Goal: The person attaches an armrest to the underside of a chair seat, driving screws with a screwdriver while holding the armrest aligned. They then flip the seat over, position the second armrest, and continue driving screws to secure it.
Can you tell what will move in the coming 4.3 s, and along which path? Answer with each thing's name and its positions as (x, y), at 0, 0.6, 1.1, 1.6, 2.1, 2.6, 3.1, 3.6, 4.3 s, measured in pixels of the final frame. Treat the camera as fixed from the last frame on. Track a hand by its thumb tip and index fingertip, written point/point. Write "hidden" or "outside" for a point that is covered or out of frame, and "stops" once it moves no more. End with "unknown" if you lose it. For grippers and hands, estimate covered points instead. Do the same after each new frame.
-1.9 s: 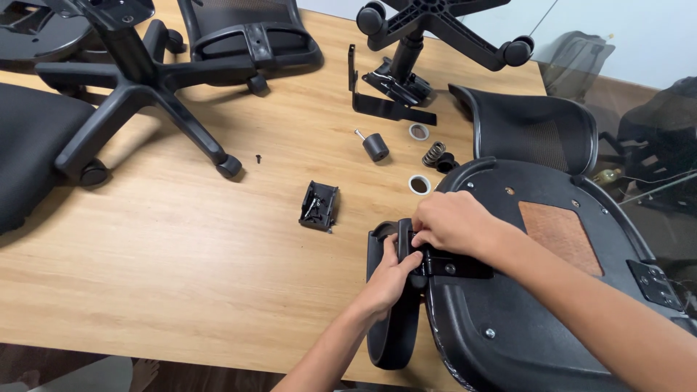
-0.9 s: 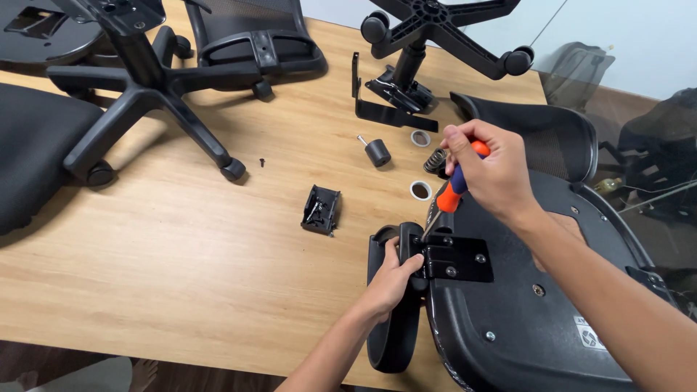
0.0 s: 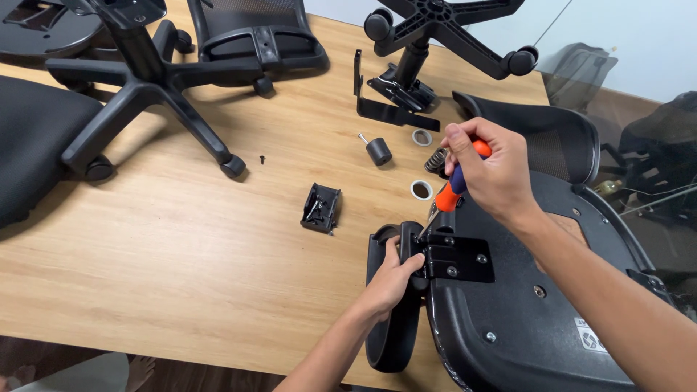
orange and blue screwdriver: (448, 197) (457, 194) (456, 195) (482, 256) (482, 256) (482, 256) (482, 256) (482, 256) hidden
left hand: (421, 256)/(404, 236) (420, 255)/(402, 235) (420, 254)/(404, 235) (418, 255)/(413, 223) (417, 259)/(404, 224) (421, 258)/(406, 220) stops
right hand: (450, 129)/(445, 146) (459, 124)/(455, 143) (455, 126)/(453, 145) (415, 230)/(412, 224) (413, 227)/(413, 221) (420, 226)/(417, 219) (418, 235)/(420, 225) (422, 241)/(426, 227) (414, 246)/(418, 229)

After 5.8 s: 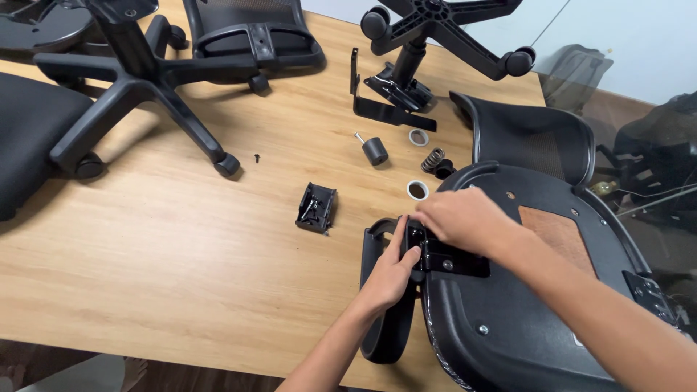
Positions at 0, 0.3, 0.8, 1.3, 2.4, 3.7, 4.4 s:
orange and blue screwdriver: hidden (488, 207) (460, 192) (457, 188) (447, 199) (453, 195) (457, 197)
right hand: (418, 217)/(427, 218) (464, 141)/(455, 146) (467, 115)/(452, 130) (467, 111)/(453, 128) (461, 172)/(455, 149) (472, 153)/(500, 169) (467, 154)/(480, 142)

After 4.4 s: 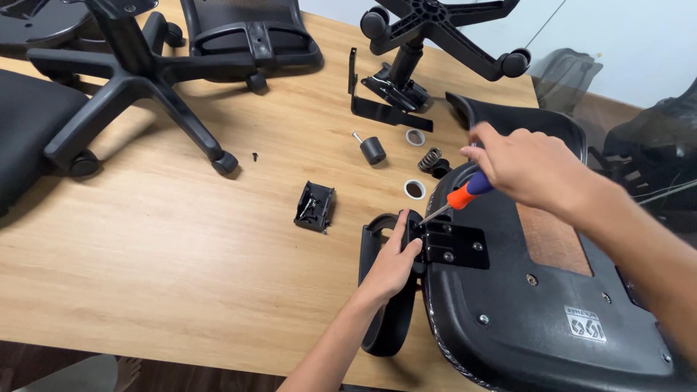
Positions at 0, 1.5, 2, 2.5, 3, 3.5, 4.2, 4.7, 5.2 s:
orange and blue screwdriver: (461, 197) (456, 192) (454, 196) (465, 203) (458, 190) (464, 192) (456, 190) (453, 192) (488, 189)
right hand: (469, 154)/(481, 143) (471, 167)/(471, 150) (463, 168)/(459, 160) (479, 163)/(488, 166) (485, 175)/(474, 154) (467, 168)/(476, 139) (471, 179)/(466, 157) (450, 176)/(478, 175) (515, 208)/(498, 184)

